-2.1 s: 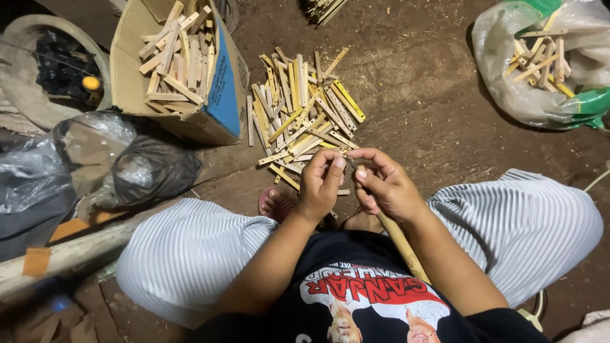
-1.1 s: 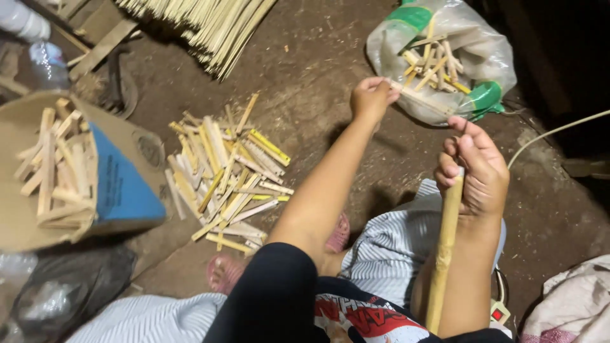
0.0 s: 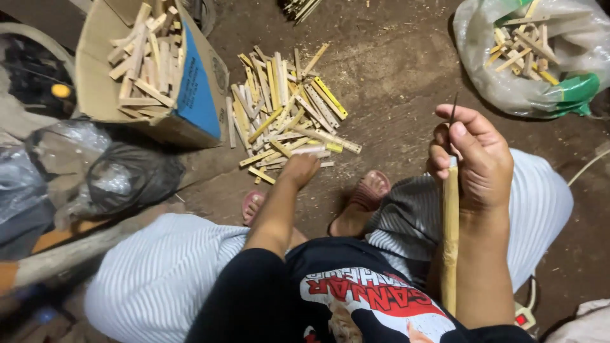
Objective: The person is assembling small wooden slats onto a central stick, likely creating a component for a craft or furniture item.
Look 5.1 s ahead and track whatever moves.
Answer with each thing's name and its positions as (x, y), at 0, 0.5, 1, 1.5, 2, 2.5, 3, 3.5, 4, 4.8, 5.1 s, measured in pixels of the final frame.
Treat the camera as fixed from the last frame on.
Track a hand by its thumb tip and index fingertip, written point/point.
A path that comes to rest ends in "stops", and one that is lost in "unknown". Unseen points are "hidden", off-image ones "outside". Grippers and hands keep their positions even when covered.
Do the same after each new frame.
carving knife with long bamboo handle: (451, 210) (414, 224) (347, 231) (342, 229) (349, 236) (348, 239) (369, 225) (338, 245) (348, 239) (341, 245) (346, 239)
small pale wooden slat: hidden hidden (293, 177) (288, 179) (303, 201) (297, 196) (289, 205) (285, 191) stops
left hand: (321, 160)/(313, 169) (327, 150)/(321, 149) (300, 182)/(294, 161) (289, 181)/(289, 170) (300, 187)/(294, 179) (290, 189)/(285, 182) (287, 192)/(287, 177) (281, 189)/(284, 187) (286, 185)/(289, 186) (287, 188)/(286, 189) (287, 182)/(287, 185)
right hand: (453, 126)/(441, 111) (394, 142)/(391, 113) (305, 182)/(298, 159) (302, 185)/(293, 162) (309, 187)/(296, 170) (307, 194)/(297, 166) (329, 165)/(319, 148) (297, 202)/(286, 178) (308, 189)/(293, 172) (303, 200)/(292, 177) (306, 191)/(292, 173)

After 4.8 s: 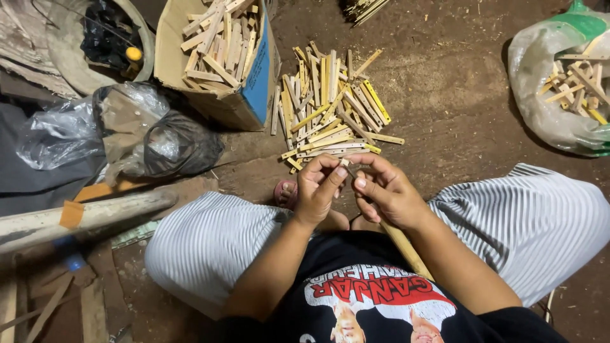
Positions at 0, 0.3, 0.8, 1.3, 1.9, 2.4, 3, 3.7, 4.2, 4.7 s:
carving knife with long bamboo handle: (390, 229) (393, 225) (391, 226) (390, 230) (396, 223) (398, 216) (408, 217) (399, 230) stops
small pale wooden slat: (342, 170) (341, 168) (334, 192) (337, 186) (341, 180) (324, 183) (333, 167) (355, 166) (352, 165) (350, 169)
left hand: (342, 168)/(340, 170) (343, 163)/(341, 166) (333, 161)/(342, 158) (341, 166)/(345, 168) (342, 161)/(350, 168) (306, 149)/(316, 140) (282, 153)/(299, 147) (352, 175)/(355, 150) (348, 177)/(351, 154) (356, 175)/(352, 155)
right hand: (358, 181)/(349, 158) (360, 174)/(349, 156) (360, 177)/(355, 150) (357, 182)/(350, 159) (366, 172)/(358, 148) (373, 164)/(363, 148) (372, 174)/(370, 152) (365, 175)/(362, 152) stops

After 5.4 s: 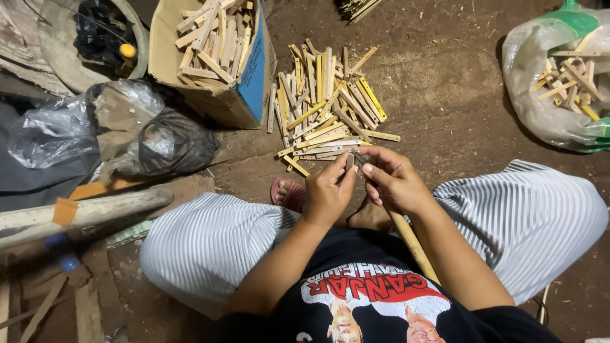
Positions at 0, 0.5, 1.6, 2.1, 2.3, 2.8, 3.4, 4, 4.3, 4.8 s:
carving knife with long bamboo handle: (398, 221) (394, 228) (392, 224) (389, 225) (388, 225) (400, 218) (387, 225) (405, 220) (450, 217) (534, 218)
small pale wooden slat: (349, 162) (341, 173) (340, 172) (345, 170) (346, 169) (353, 172) (343, 170) (336, 193) (343, 224) (519, 99)
left hand: (352, 168)/(349, 151) (342, 163)/(345, 158) (340, 162)/(341, 164) (339, 163)/(342, 162) (338, 162)/(339, 162) (352, 171)/(352, 171) (332, 162)/(342, 164) (320, 158)/(343, 167) (341, 215)/(353, 222) (534, 85)/(527, 86)
right hand: (365, 168)/(358, 150) (361, 178)/(355, 152) (357, 169)/(346, 150) (359, 178)/(353, 154) (358, 179)/(352, 156) (368, 161)/(359, 145) (357, 178)/(348, 156) (377, 164)/(372, 142) (439, 147)/(440, 122) (560, 147)/(558, 130)

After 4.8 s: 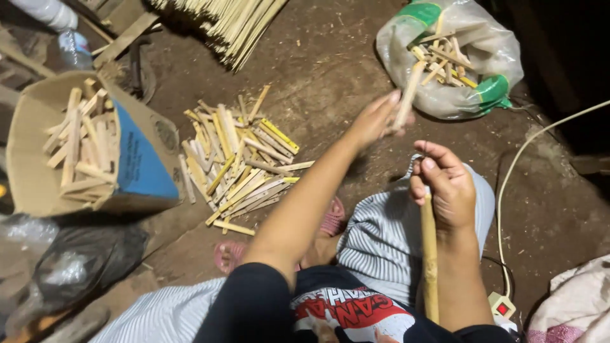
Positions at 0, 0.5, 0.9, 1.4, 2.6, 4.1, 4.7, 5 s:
carving knife with long bamboo handle: (429, 233) (418, 214) (396, 235) (303, 303) (287, 306) (290, 296) (294, 287) (290, 292)
small pale wooden slat: (408, 96) (445, 59) stops
small yellowish wooden slat: (295, 167) (280, 169) (263, 163) (204, 301) (192, 290) (191, 283) (195, 284) (202, 276)
left hand: (400, 95)/(401, 92) (311, 178)/(316, 169) (275, 164)/(263, 152) (236, 255)/(221, 242) (221, 253)/(223, 246) (223, 247)/(232, 241) (223, 247)/(231, 238) (230, 244)/(236, 240)
right hand: (425, 161)/(420, 144) (404, 154)/(397, 140) (371, 170)/(367, 149) (244, 258)/(231, 234) (233, 268)/(219, 244) (244, 258)/(229, 234) (249, 249)/(236, 224) (246, 257)/(233, 234)

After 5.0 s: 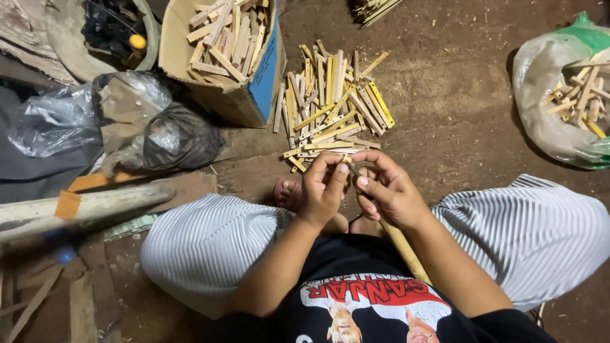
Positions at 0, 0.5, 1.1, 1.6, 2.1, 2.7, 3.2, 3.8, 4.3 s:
carving knife with long bamboo handle: (390, 228) (389, 226) (390, 232) (393, 230) (400, 220) (424, 215) (407, 215) (393, 222) (395, 226)
small yellowish wooden slat: (344, 171) (339, 187) (339, 186) (336, 198) (346, 157) (352, 165) (357, 158) (346, 152) (347, 155)
left hand: (342, 166)/(346, 164) (339, 162)/(345, 163) (332, 164)/(342, 165) (337, 163)/(347, 176) (308, 145)/(306, 135) (321, 188)/(333, 177) (363, 167)/(363, 172) (347, 164)/(351, 163) (349, 170)/(347, 170)
right hand: (359, 181)/(353, 156) (356, 176)/(348, 154) (357, 182)/(350, 153) (360, 175)/(351, 157) (373, 161)/(361, 150) (388, 146)/(392, 124) (374, 137)/(373, 121) (358, 162)/(353, 141) (358, 164)/(354, 142)

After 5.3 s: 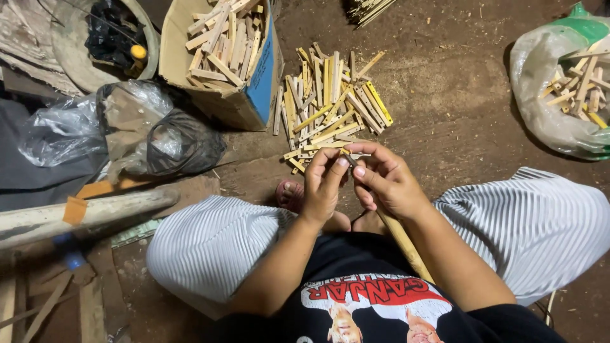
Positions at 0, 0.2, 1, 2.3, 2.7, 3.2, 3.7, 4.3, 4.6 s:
carving knife with long bamboo handle: (391, 224) (405, 214) (400, 224) (398, 224) (384, 230) (391, 227) (388, 230) (488, 225) (515, 215)
small yellowish wooden slat: (343, 160) (351, 169) (342, 166) (331, 169) (334, 168) (338, 169) (340, 172) (345, 221) (479, 117)
left hand: (341, 158)/(347, 160) (353, 168)/(358, 167) (342, 164)/(345, 164) (320, 159)/(337, 165) (330, 165)/(341, 167) (332, 165)/(341, 167) (330, 165)/(342, 171) (345, 222)/(350, 233) (473, 128)/(477, 126)
right hand: (356, 169)/(349, 145) (377, 152)/(370, 133) (364, 159)/(354, 143) (366, 163)/(360, 140) (346, 180)/(338, 157) (354, 175)/(345, 151) (353, 181)/(345, 159) (485, 150)/(490, 118) (524, 149)/(533, 118)

